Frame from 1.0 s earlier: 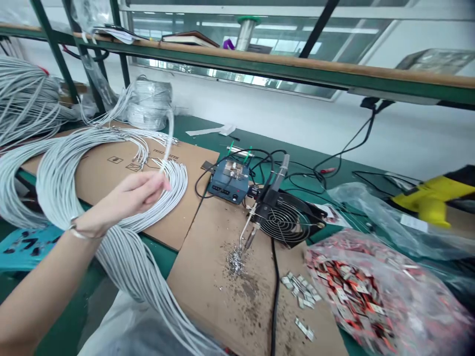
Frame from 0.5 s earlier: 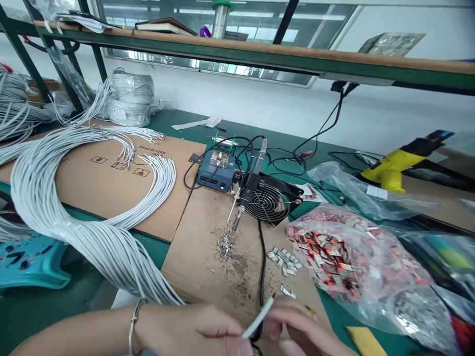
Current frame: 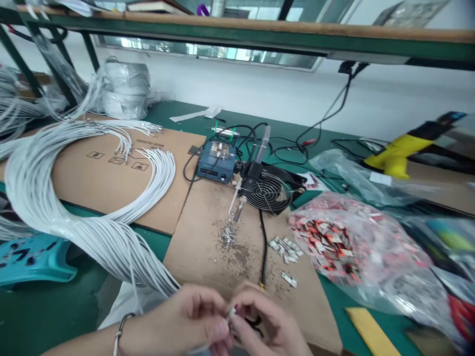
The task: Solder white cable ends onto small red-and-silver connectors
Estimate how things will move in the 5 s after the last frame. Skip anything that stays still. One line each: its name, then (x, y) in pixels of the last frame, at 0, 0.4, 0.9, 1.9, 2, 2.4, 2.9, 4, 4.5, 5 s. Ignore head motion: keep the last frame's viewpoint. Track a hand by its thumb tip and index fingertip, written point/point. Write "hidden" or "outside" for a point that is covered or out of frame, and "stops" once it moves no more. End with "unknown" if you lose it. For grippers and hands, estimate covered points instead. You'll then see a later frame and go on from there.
white cable: (134, 277) (135, 276) (132, 274) (127, 275) (129, 275) (135, 274) (137, 273) (187, 345) (187, 337) (223, 297)
left hand: (236, 331)/(223, 335) (230, 314)/(219, 322) (222, 302)/(216, 314) (222, 295)/(222, 306) (222, 295)/(223, 305) (230, 294)/(214, 303) (236, 300)/(217, 307) (229, 304)/(222, 328) (230, 298)/(218, 323) (229, 295)/(221, 310)
right hand: (231, 310)/(228, 319) (226, 310)/(226, 317) (230, 299)/(229, 312) (235, 301)/(223, 300) (236, 300)/(225, 300) (226, 289)/(226, 293) (230, 291)/(231, 303) (246, 292)/(242, 285) (226, 302)/(230, 316) (249, 284)/(248, 284)

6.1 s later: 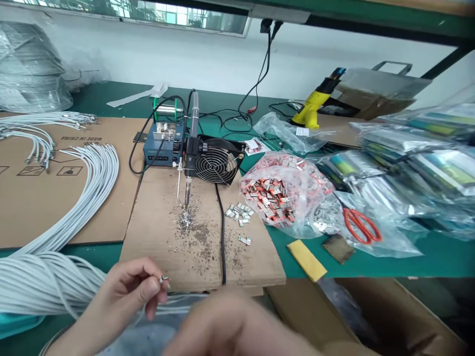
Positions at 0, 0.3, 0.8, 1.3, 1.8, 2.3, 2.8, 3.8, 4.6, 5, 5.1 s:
white cable: (141, 315) (140, 278) (135, 296) (120, 304) (139, 285) (141, 273) (142, 274) (142, 270) (139, 269) (148, 258) (144, 265)
red-and-silver connector: hidden hidden hidden (272, 197) (192, 210) (191, 211) (192, 209) (192, 208) (188, 212) stops
left hand: (166, 276)/(164, 290) (151, 266)/(148, 273) (154, 264)/(152, 274) (167, 238)/(166, 243) (182, 214)/(185, 213) (185, 214)/(187, 219) (185, 212)/(187, 216) (186, 211)/(187, 216) (186, 213)/(187, 221) stops

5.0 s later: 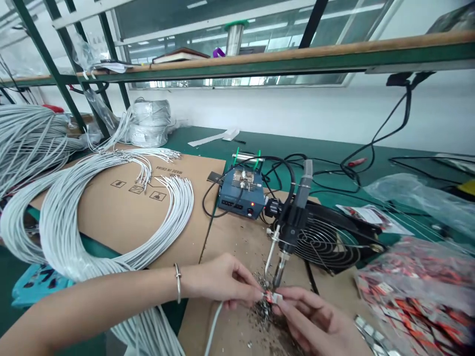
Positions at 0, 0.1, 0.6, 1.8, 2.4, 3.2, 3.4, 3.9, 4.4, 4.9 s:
white cable: (212, 331) (208, 341) outside outside outside outside outside outside outside outside
left hand: (268, 300)/(262, 301) (271, 299)/(261, 300) (270, 293)/(260, 299) (265, 290)/(260, 297) (266, 290)/(260, 299) (267, 290)/(261, 298) (266, 293)/(260, 298) (268, 293)/(260, 299) (269, 290)/(261, 300) (265, 293)/(259, 301)
right hand: (272, 293)/(268, 290) (272, 297)/(271, 294) (277, 296)/(272, 290) (267, 299)/(272, 292) (279, 295)/(273, 288) (283, 295)/(277, 289) (279, 296)/(275, 288) (280, 296)/(273, 288) (282, 297)/(277, 290) (276, 300)/(273, 290)

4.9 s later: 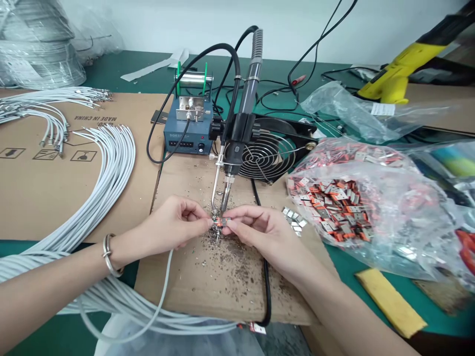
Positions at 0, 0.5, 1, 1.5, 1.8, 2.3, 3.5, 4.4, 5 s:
white cable: (160, 309) (152, 316) (146, 327) (152, 324) (156, 319) (159, 313) stops
red-and-silver connector: (224, 222) (222, 225) (220, 239) (226, 231) (224, 226) (225, 223) stops
left hand: (214, 222)/(210, 231) (214, 228)/(210, 234) (218, 238)/(210, 247) (218, 231)/(214, 242) (215, 228)/(211, 239) (215, 225)/(212, 234) (216, 221)/(211, 234) (213, 224)/(211, 234) (217, 222)/(213, 233)
right hand: (223, 225)/(221, 217) (223, 225)/(219, 221) (228, 237)/(215, 234) (228, 232)/(222, 230) (223, 230)/(221, 223) (225, 225)/(222, 219) (225, 223)/(223, 218) (218, 223)/(220, 222) (226, 225)/(225, 219)

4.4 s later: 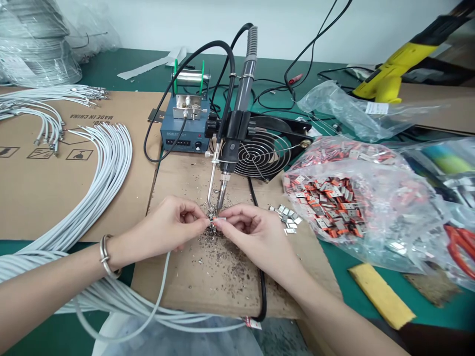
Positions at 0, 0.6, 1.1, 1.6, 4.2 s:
white cable: (157, 308) (156, 307) (157, 306) (160, 345) hidden
red-and-silver connector: (220, 221) (222, 219) (221, 221) (230, 248) hidden
left hand: (210, 221)/(208, 232) (213, 220)/(210, 231) (210, 223)/(208, 231) (223, 261)/(214, 267) outside
right hand: (215, 221)/(217, 220) (223, 222)/(221, 216) (221, 223)/(219, 218) (231, 251)/(230, 247) outside/(231, 352)

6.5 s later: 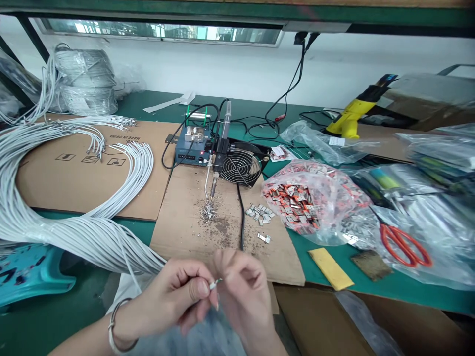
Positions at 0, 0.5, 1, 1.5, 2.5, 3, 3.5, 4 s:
white cable: (131, 269) (125, 267) (131, 260) (142, 261) (161, 267) (153, 273) (167, 248) (170, 237)
red-and-silver connector: hidden hidden hidden hidden (272, 211) (234, 219) (215, 202) (216, 203)
left hand: (212, 279)/(211, 305) (211, 278)/(210, 290) (216, 262)/(211, 279) (215, 254)/(207, 271) (183, 228)/(179, 232) (195, 236)/(193, 248) (208, 204)/(209, 208) (209, 203)/(212, 212)
right hand: (237, 272)/(233, 282) (210, 274)/(212, 282) (224, 260)/(225, 251) (234, 254)/(228, 254) (278, 214)/(273, 213) (235, 219)/(235, 222) (213, 202)/(214, 202) (214, 201)/(215, 203)

